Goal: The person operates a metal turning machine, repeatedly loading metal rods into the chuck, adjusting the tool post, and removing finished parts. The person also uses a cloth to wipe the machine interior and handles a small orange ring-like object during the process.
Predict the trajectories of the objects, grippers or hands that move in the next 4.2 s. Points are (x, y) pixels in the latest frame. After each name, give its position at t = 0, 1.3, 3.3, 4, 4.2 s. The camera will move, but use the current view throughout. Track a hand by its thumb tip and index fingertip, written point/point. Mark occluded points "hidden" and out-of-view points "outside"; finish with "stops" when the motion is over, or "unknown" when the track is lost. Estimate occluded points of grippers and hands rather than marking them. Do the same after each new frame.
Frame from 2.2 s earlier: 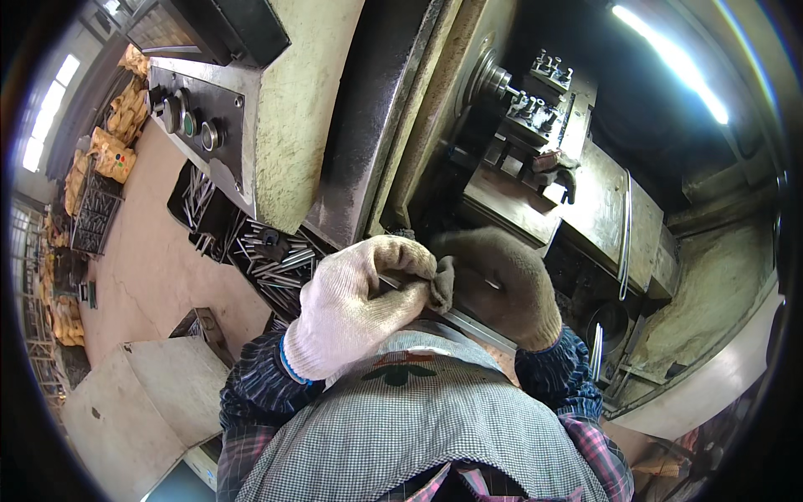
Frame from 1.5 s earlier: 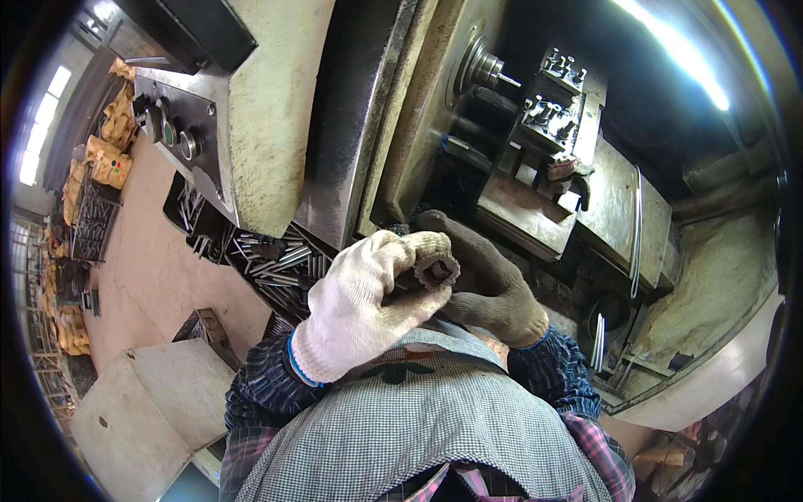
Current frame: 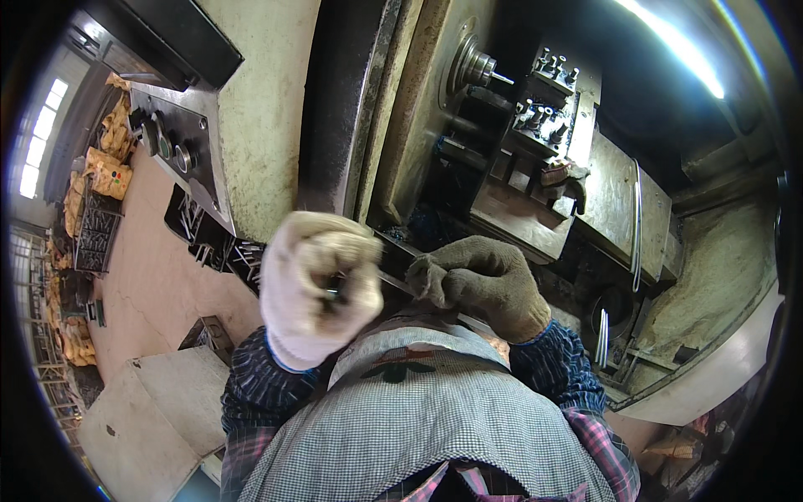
small gray cloth piece: (427, 280) (421, 265) (613, 197) stops
dirty gray glove rag: hidden hidden (575, 180) (588, 205) (588, 205)
steel rod: (502, 78) (502, 78) (502, 78) (502, 78) (519, 78)
left hand: (364, 256)/(358, 244) (384, 284)/(374, 261) (593, 163)/(592, 156) (603, 140)/(617, 126) (586, 96)/(592, 81)
right hand: (449, 279)/(425, 256) (447, 290)/(435, 251) (603, 221)/(603, 227) (587, 313)/(604, 316) (595, 315)/(605, 314)

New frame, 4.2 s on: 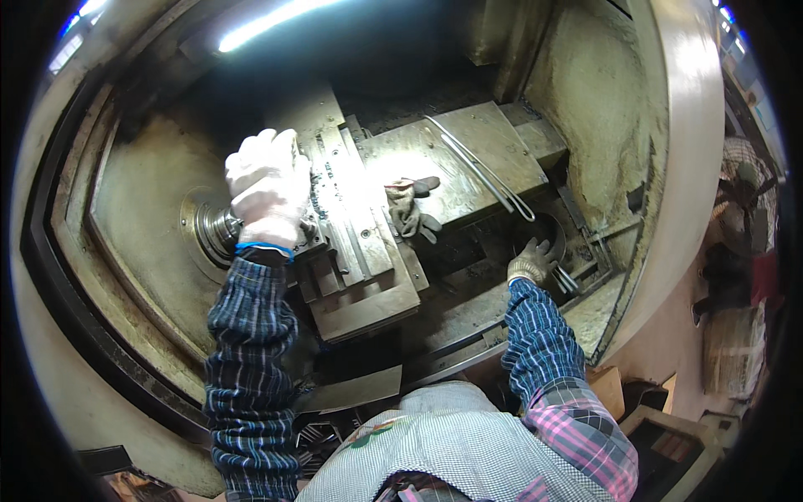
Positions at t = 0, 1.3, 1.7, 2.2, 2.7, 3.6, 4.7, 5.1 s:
steel rod: (250, 206) (362, 61) (157, 469) outside outside (174, 500) outside hidden
steel rod: (558, 280) (474, 260) (339, 206) (248, 219) (250, 216) (235, 223) hidden hidden
left hand: (299, 160)/(293, 139) (358, 96)/(353, 71) (169, 464)/(164, 417) (165, 499)/(152, 489) (162, 491)/(152, 481) (163, 486)/(154, 481) outside unknown
right hand: (528, 257)/(536, 244) (472, 282)/(475, 271) (381, 221)/(373, 201) (282, 204)/(289, 196) (281, 205)/(288, 197) (260, 216)/(267, 208) outside outside

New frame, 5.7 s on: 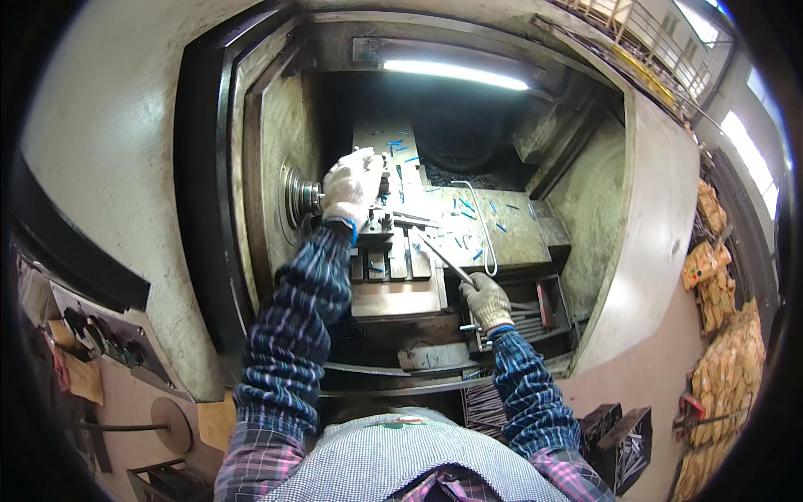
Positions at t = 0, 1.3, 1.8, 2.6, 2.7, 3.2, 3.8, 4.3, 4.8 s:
steel rod: (449, 262) (412, 210) (349, 196) (337, 198) (342, 199) (322, 191) stops
bunch of machined steel rods: (415, 221) (415, 221) (415, 221) (415, 221) (415, 221) (415, 221) (415, 221) (386, 220) (453, 279)
left hand: (376, 166)/(367, 161) (342, 236)/(328, 187) (115, 379)/(92, 367) (116, 401)/(105, 391) (116, 401)/(105, 392) (126, 389)/(106, 383) (124, 382)/(104, 368) (131, 390)/(110, 371) (206, 423)/(173, 389)
right hand: (462, 286)/(469, 285) (436, 243)/(439, 239) (386, 202)/(390, 199) (354, 207)/(358, 202) (370, 204)/(375, 201) (326, 210)/(333, 202) (320, 205)/(329, 195) (429, 231)/(419, 209) (450, 315)/(455, 319)

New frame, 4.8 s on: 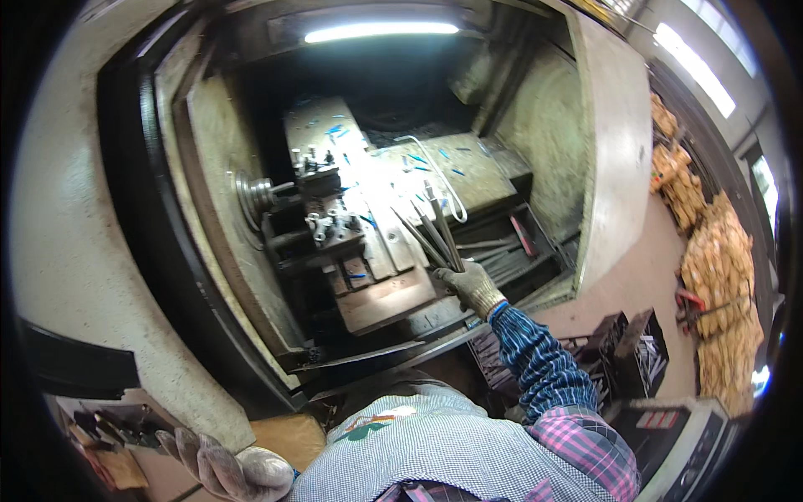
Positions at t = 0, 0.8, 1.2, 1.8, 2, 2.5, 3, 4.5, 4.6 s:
dark glove with orange cuff: hidden (534, 431) (534, 431) (534, 431) (527, 429) (560, 450) (574, 482) outside outside
bunch of machined steel rods: (433, 236) (583, 366) (685, 395) (539, 403) (538, 404) (534, 418) (536, 431) hidden hidden
left hand: (251, 469)/(203, 448) (552, 344)/(555, 354) (656, 353)/(648, 365) (517, 406)/(509, 396) (511, 406)/(503, 399) (510, 410)/(506, 403) (496, 421)/(520, 408) outside outside
right hand: (440, 272)/(445, 274) (531, 412)/(511, 410) (555, 456)/(543, 448) (518, 453)/(519, 456) (515, 434)/(513, 440) (548, 458)/(541, 463) (556, 499)/(548, 500) outside outside

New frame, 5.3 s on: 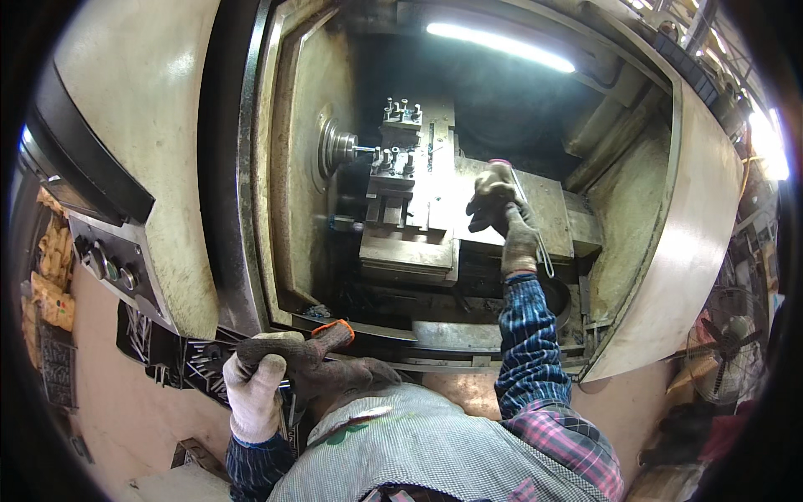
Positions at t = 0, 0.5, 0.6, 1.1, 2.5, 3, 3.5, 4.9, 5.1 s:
small gray cloth piece: (482, 207) (482, 207) (482, 207) (476, 208) (635, 419) hidden hidden hidden hidden
dirty gray glove rag: (491, 198) (462, 224) (465, 228) (465, 228) (605, 418) (664, 368) (643, 303) (626, 313) (626, 313)
dark glove with orange cuff: (320, 365) (347, 353) (333, 357) (325, 353) (492, 339) (497, 287) (485, 300) (524, 330) (526, 312)
left hand: (281, 359)/(289, 340) (309, 343)/(317, 326) (291, 347)/(300, 330) (279, 345)/(287, 332) (472, 330)/(476, 311) (527, 219)/(521, 223) (553, 230)/(515, 216) (580, 261)/(552, 254) (575, 264)/(548, 260)
right hand: (508, 204)/(506, 195) (454, 232)/(459, 228) (478, 211)/(485, 214) (479, 216)/(491, 204) (631, 429)/(632, 423) (669, 369)/(666, 370) (650, 309)/(647, 309) (654, 304)/(654, 304) (641, 337)/(641, 336)

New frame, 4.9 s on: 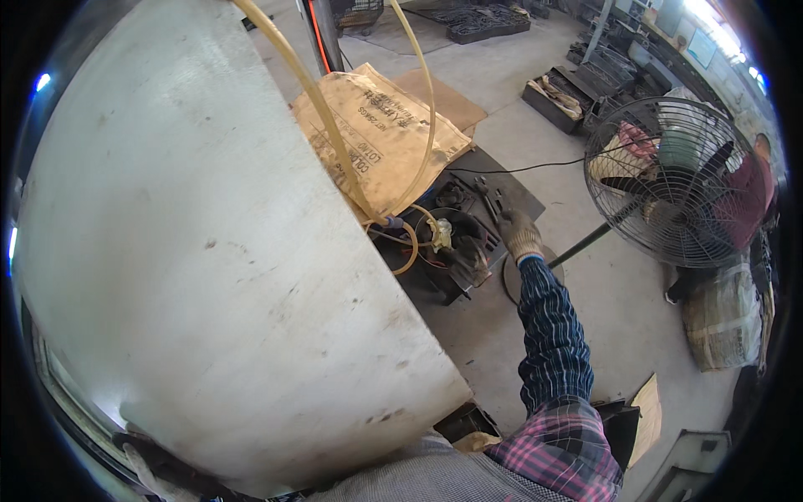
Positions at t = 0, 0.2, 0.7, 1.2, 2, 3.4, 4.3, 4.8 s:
dark glove with orange cuff: (176, 469) (172, 458) (176, 469) hidden hidden outside outside outside
left hand: (124, 444)/(135, 430) (132, 440)/(144, 428) (133, 449)/(139, 426) (203, 491)/(204, 473) (200, 479)/(200, 467) outside/(191, 500) outside outside
right hand: (501, 219)/(507, 214) (512, 272)/(518, 263) (507, 247)/(509, 240) (434, 208)/(431, 210) (425, 208)/(414, 202) (500, 177)/(478, 175) (366, 284)/(353, 282) (204, 469)/(195, 442)

